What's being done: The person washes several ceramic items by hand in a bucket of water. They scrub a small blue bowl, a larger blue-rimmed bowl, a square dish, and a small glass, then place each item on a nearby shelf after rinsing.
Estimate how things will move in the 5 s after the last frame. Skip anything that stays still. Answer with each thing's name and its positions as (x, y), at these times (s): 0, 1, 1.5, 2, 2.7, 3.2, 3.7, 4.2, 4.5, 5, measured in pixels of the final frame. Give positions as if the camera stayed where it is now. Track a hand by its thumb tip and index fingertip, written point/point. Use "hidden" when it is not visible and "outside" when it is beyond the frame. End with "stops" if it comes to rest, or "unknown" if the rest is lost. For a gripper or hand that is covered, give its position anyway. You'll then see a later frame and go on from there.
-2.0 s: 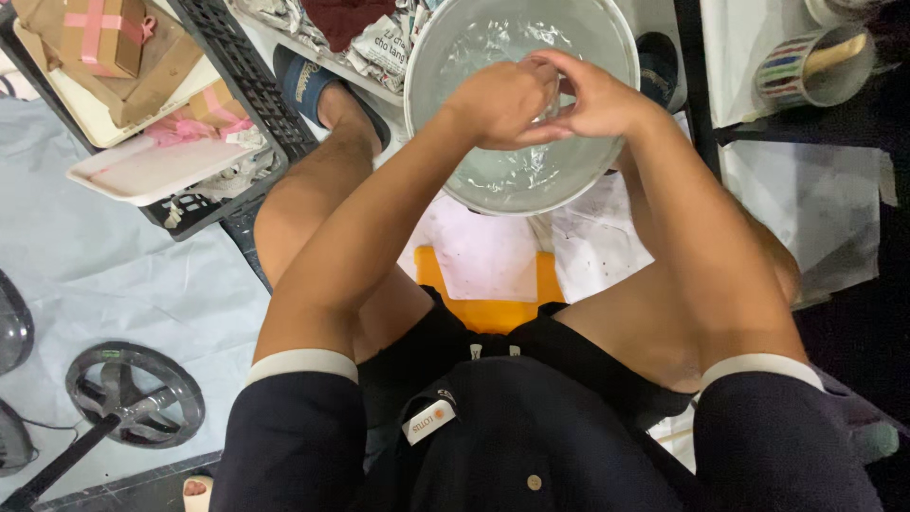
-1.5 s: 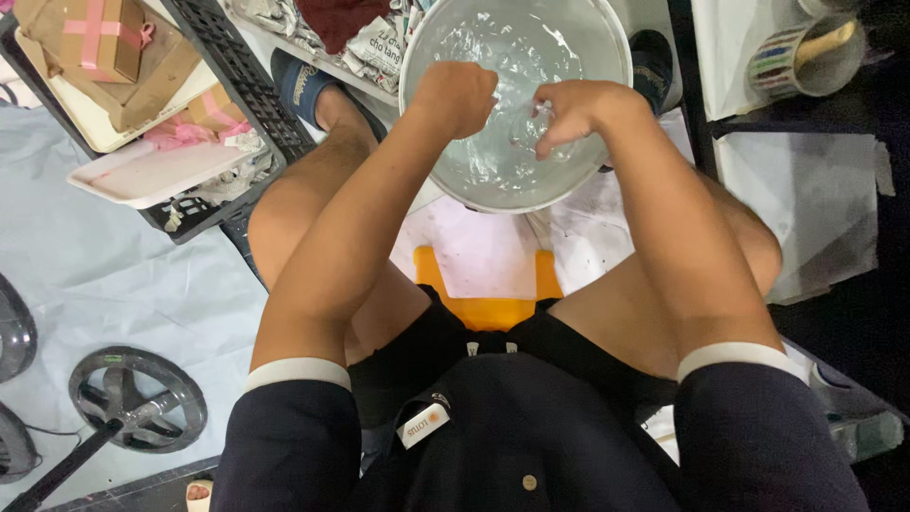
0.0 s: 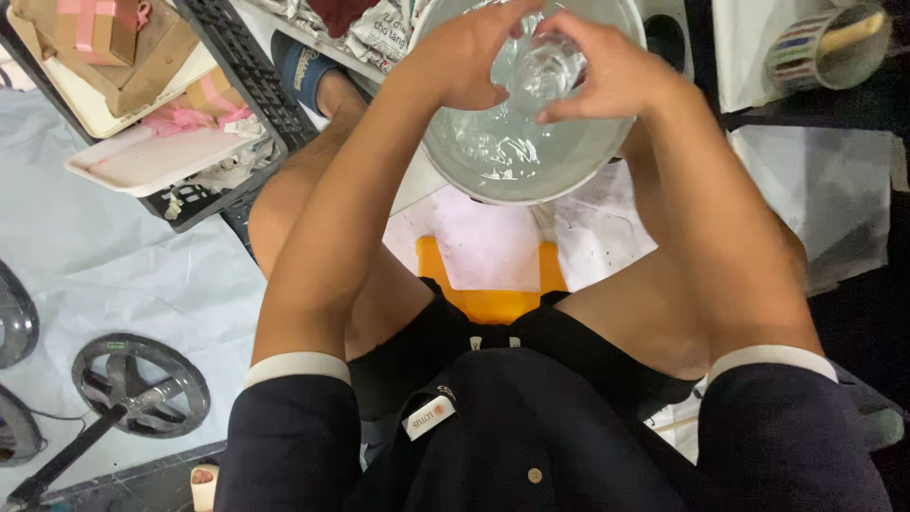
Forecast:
small clear glass: (547, 68) (573, 64) (559, 71) (547, 70) (522, 85) (514, 51) (518, 70) (600, 100) (779, 355) (821, 461)
left hand: (501, 102)/(535, 6) (561, 113)/(580, 32) (549, 117)/(559, 38) (531, 104)/(551, 32) (492, 117)/(499, 51) (528, 86)/(488, 44) (539, 92)/(499, 59) (563, 35)/(579, 86) (687, 258)/(695, 277) (722, 426)/(741, 420)
right hand: (544, 122)/(539, 44) (538, 131)/(553, 83) (544, 121)/(543, 77) (547, 125)/(529, 66) (592, 102)/(572, 74) (568, 117)/(555, 86) (567, 120)/(559, 81) (593, 159)/(670, 43) (719, 370)/(856, 321) (786, 444)/(865, 458)

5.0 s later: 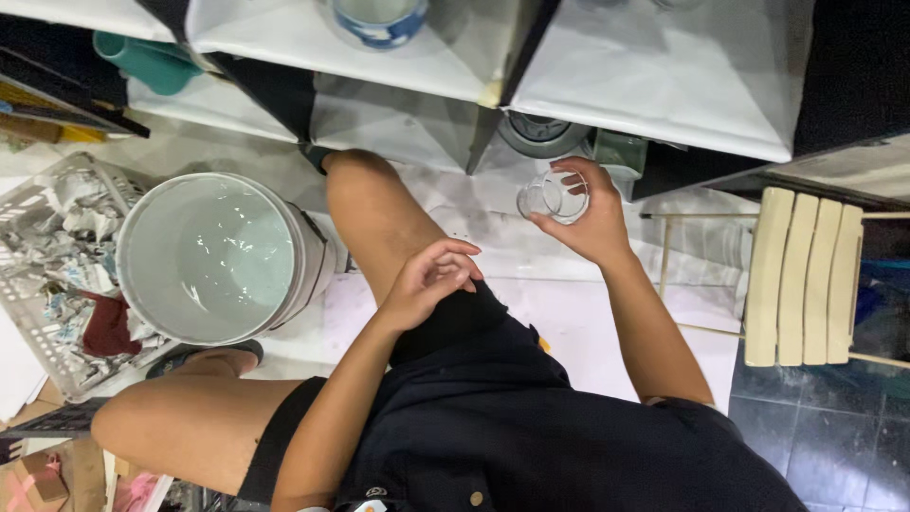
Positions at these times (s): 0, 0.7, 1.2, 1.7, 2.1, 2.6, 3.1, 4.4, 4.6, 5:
small clear glass: (553, 198) (568, 180) (552, 150) (536, 123) (531, 120) hidden hidden hidden hidden hidden
cream soup spoon: (277, 60) (277, 60) (277, 60) (277, 60) (277, 60) (277, 60) (277, 60) hidden hidden (213, 208)
left hand: (464, 273)/(476, 252) (482, 286)/(492, 265) (485, 287)/(494, 268) (485, 287)/(495, 269) (478, 281)/(489, 263) (455, 271)/(464, 247) (224, 363)/(218, 337) (221, 307)/(194, 283) (237, 305)/(213, 279) (206, 321)/(198, 301)
right hand: (533, 216)/(558, 166) (551, 198)/(575, 152) (536, 116)/(546, 96) (517, 115)/(529, 98) (516, 130)/(538, 89) (498, 198)/(532, 150) (318, 318)/(287, 295) (219, 167)/(210, 119) (224, 161)/(212, 115) (230, 282)/(200, 266)

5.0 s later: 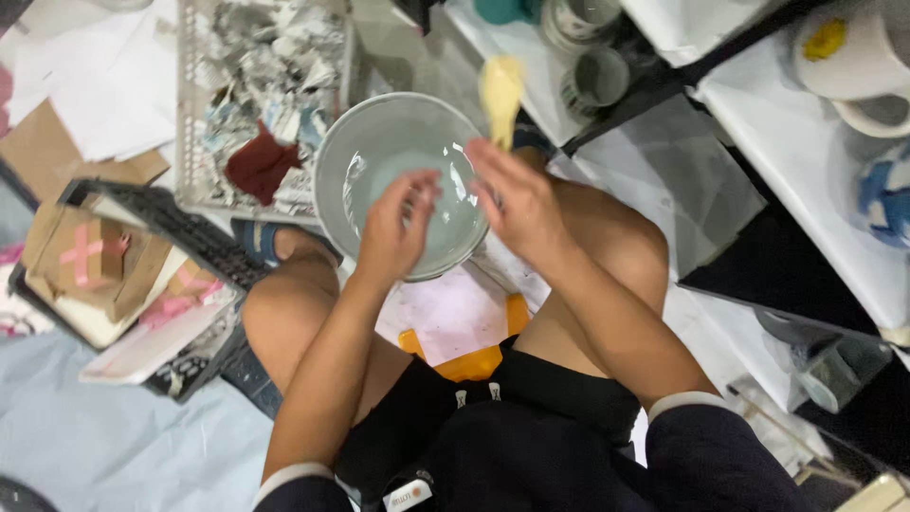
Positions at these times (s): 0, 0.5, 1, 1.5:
cream soup spoon: (502, 100) (391, 201) (397, 184) (425, 207)
left hand: (428, 194)/(433, 170) (371, 182)/(374, 159) (382, 189)/(374, 176) (422, 206)/(416, 187)
right hand: (477, 182)/(472, 149) (446, 236)/(447, 208) (449, 193)/(429, 178) (459, 193)/(441, 182)

